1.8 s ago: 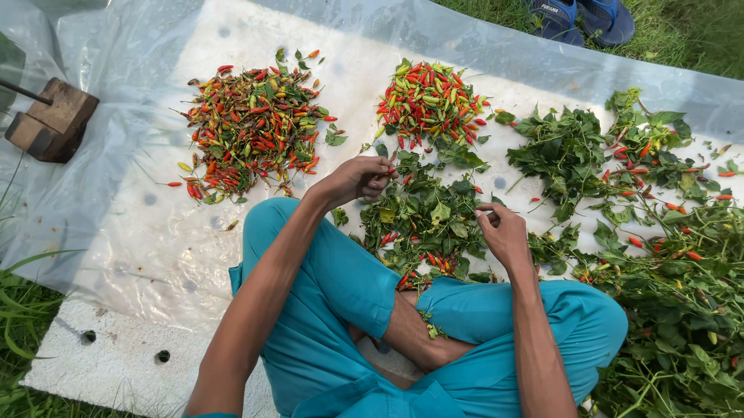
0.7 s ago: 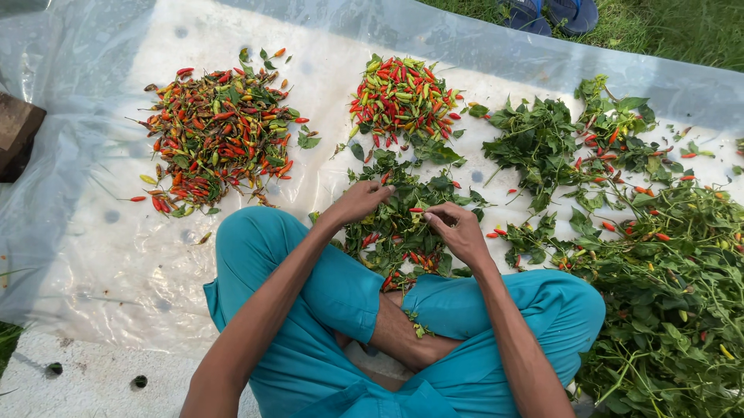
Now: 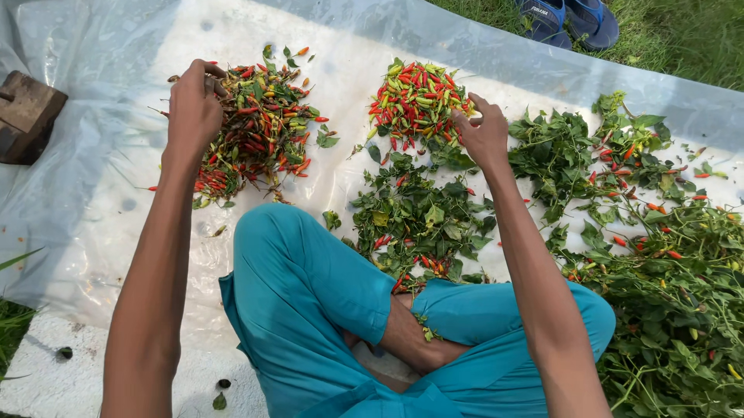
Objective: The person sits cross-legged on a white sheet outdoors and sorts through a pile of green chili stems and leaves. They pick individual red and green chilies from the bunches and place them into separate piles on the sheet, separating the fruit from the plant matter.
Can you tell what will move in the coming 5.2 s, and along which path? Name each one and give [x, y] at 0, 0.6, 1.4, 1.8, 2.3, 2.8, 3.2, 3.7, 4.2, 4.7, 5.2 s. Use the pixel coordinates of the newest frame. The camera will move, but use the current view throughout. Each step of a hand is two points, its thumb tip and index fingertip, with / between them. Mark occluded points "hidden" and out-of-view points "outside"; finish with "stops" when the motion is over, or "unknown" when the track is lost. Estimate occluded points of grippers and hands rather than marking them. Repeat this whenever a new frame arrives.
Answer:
left hand: [203, 79]/[222, 79] [412, 193]/[413, 192] [432, 206]/[435, 203] [424, 182]/[428, 177] [417, 178]/[413, 183] [419, 194]/[420, 193] [417, 190]/[422, 189] [414, 192]/[443, 186] [428, 211]/[426, 214] [409, 188]/[414, 182] [273, 91]/[266, 78]
right hand: [454, 108]/[470, 91] [436, 245]/[444, 209] [456, 216]/[455, 218] [462, 218]/[459, 217] [468, 217]/[461, 200] [443, 222]/[445, 219] [435, 219]/[445, 228] [449, 218]/[447, 217] [443, 216]/[441, 217] [441, 219]/[440, 223] [435, 223]/[435, 216]

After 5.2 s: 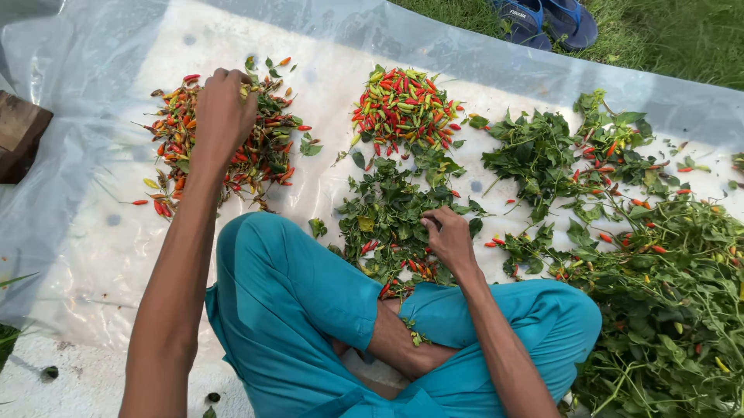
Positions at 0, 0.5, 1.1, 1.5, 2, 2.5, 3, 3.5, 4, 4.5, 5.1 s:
red chili with stem: hidden hidden hidden hidden hidden hidden hidden [402, 185] hidden hidden [396, 169]
left hand: [255, 94]/[248, 82] [392, 194]/[391, 192] [391, 181]/[393, 176] [393, 179]/[396, 175] [395, 178]/[396, 177] [393, 179]/[395, 177] [392, 174]/[393, 172] [391, 176]/[395, 172] [410, 198]/[410, 198] [407, 192]/[405, 195] [396, 152]/[403, 156]
right hand: [423, 221]/[424, 215] [507, 183]/[516, 174] [426, 209]/[423, 203] [550, 164]/[559, 148] [473, 226]/[469, 219] [456, 213]/[451, 211] [460, 206]/[453, 203] [424, 185]/[417, 177] [420, 194]/[418, 187] [417, 198]/[414, 196] [448, 222]/[446, 218]

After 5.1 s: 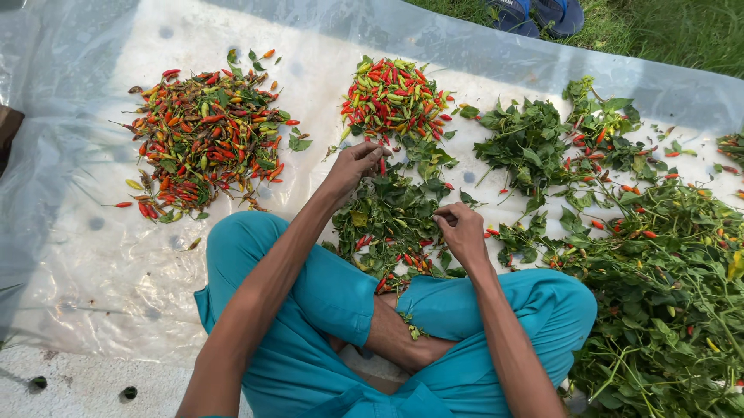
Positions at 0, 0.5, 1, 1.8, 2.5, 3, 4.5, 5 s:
bunch of green chili leaves: hidden hidden hidden hidden [427, 202] [442, 209] [460, 220] [450, 217]
left hand: [382, 148]/[388, 153] [381, 130]/[380, 123] [369, 154]/[373, 152] [374, 170]/[377, 167] [377, 173]/[381, 166] [382, 187]/[390, 180] [408, 204]/[413, 201] [423, 226]/[426, 231]
right hand: [436, 217]/[435, 213] [474, 200]/[473, 193] [413, 197]/[413, 190] [391, 197]/[387, 187] [430, 209]/[427, 193] [456, 215]/[444, 201] [452, 236]/[466, 212] [448, 230]/[456, 215]

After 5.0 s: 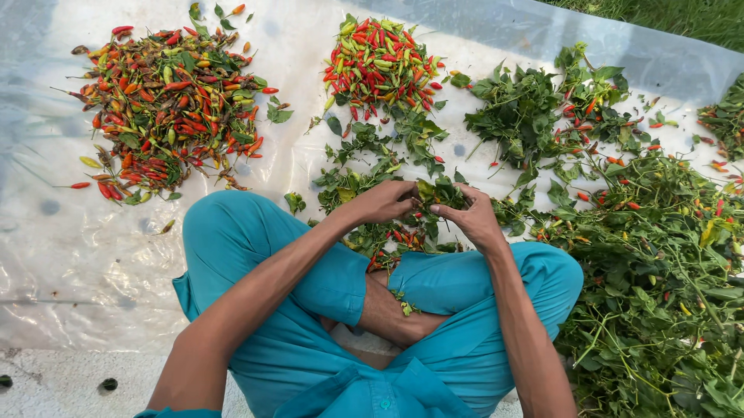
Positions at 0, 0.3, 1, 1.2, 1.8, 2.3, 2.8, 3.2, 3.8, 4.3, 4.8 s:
bunch of green chili leaves: [442, 194] [437, 195] [446, 186] [448, 186] [439, 189] [433, 191] [424, 174] [422, 179] [419, 190] [411, 197] [461, 194]
small pale green chili: hidden hidden hidden hidden hidden hidden hidden hidden [396, 171] [393, 175] [390, 155]
left hand: [414, 203]/[416, 208] [407, 198]/[402, 207] [401, 186]/[409, 183] [410, 192]/[409, 168] [413, 202]/[414, 200] [407, 202]/[412, 198] [400, 175]/[409, 172] [399, 179]/[401, 175] [402, 194]/[396, 193] [396, 196]/[395, 192] [384, 167]/[391, 162]
right hand: [440, 207]/[448, 191] [429, 205]/[437, 193] [441, 198]/[454, 183] [438, 197]/[456, 183] [437, 200]/[444, 189] [425, 203]/[434, 187] [409, 184]/[424, 165] [407, 193]/[416, 165] [410, 188]/[409, 185] [407, 192]/[405, 189] [468, 197]/[458, 184]

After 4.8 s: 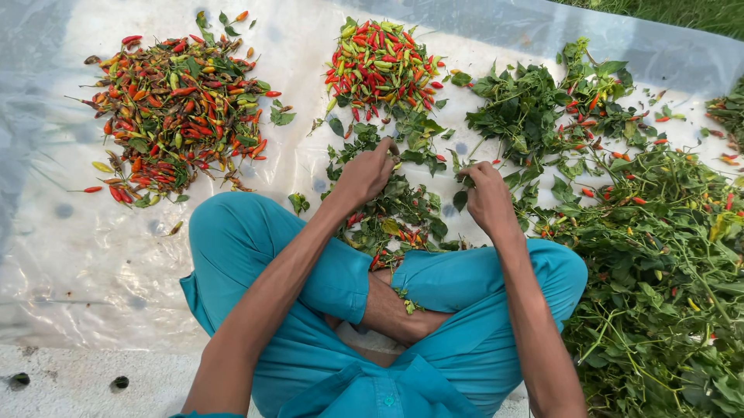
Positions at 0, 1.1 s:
bunch of green chili leaves: [464, 186] [543, 125]
right hand: [471, 188]/[461, 175] [535, 133]/[550, 98]

